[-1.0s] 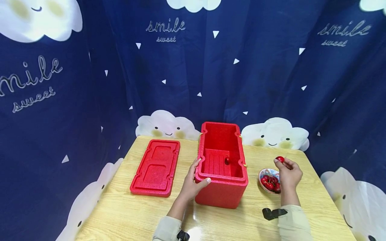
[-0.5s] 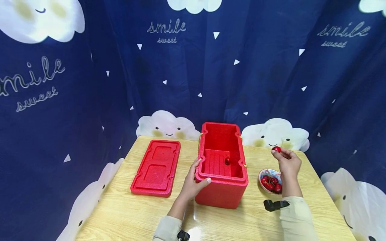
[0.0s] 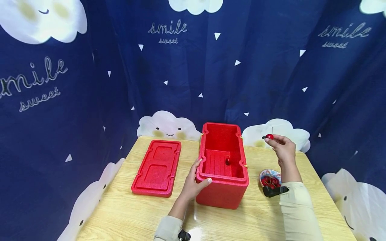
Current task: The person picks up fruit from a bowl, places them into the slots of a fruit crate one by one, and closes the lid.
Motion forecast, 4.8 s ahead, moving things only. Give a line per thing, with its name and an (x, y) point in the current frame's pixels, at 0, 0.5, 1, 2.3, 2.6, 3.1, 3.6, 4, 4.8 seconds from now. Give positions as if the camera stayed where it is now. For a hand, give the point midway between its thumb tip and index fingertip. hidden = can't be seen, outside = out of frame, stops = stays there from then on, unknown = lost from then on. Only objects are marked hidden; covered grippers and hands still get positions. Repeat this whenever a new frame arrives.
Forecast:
dark red cherry: (269, 137) (254, 133) (243, 133) (219, 150) (219, 151) (226, 166) stops
right hand: (270, 137) (256, 133) (244, 133) (222, 150) (222, 152) (232, 148) (246, 150) (256, 152) (269, 169)

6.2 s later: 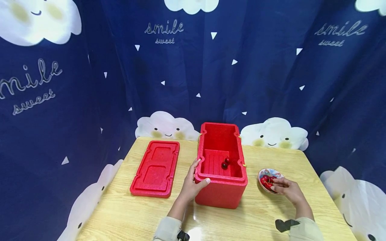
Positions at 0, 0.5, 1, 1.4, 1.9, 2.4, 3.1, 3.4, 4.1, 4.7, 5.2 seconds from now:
red cherry: hidden (273, 187) (273, 187) (272, 186) (272, 178) (270, 168) (263, 152) (259, 144) (247, 140) (237, 136) (228, 138)
right hand: (274, 184) (274, 184) (272, 185) (272, 185) (274, 179) (273, 167) (265, 151) (261, 145) (249, 140) (238, 137) (229, 138)

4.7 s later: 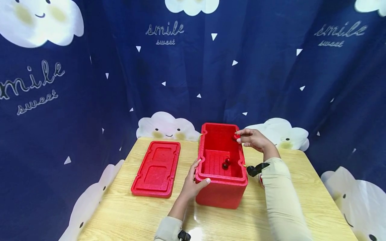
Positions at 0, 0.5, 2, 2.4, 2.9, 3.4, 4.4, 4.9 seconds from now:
red cherry: (237, 137) (228, 138) hidden hidden hidden hidden hidden hidden
right hand: (238, 137) (230, 138) (229, 144) (239, 146) (248, 150) (259, 159) (274, 175) (279, 179)

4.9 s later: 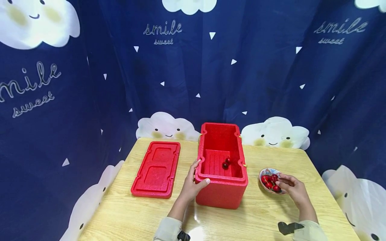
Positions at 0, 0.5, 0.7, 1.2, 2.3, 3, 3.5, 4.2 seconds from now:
red cherry: (274, 178) (274, 178) (274, 178) (274, 178) (275, 179) (275, 178) (274, 173) (268, 159)
right hand: (280, 179) (279, 179) (280, 179) (278, 179) (274, 180) (276, 177) (275, 172) (269, 158)

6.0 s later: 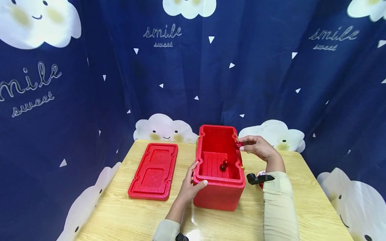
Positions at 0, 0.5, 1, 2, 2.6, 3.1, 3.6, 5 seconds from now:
red cherry: (239, 144) (230, 143) (222, 149) (212, 168) hidden hidden hidden hidden
right hand: (240, 146) (231, 145) (225, 150) (219, 151) (232, 147) (243, 150) (252, 158) (272, 174)

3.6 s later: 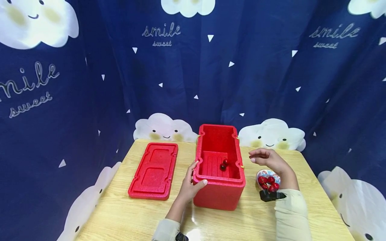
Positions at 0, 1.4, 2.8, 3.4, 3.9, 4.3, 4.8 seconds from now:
bright red cherry: (262, 181) (262, 181) (262, 181) (261, 181) (264, 180) (268, 175) (268, 167)
right hand: (252, 157) (272, 173) (266, 180) (264, 181) (266, 181) (269, 175) (270, 167)

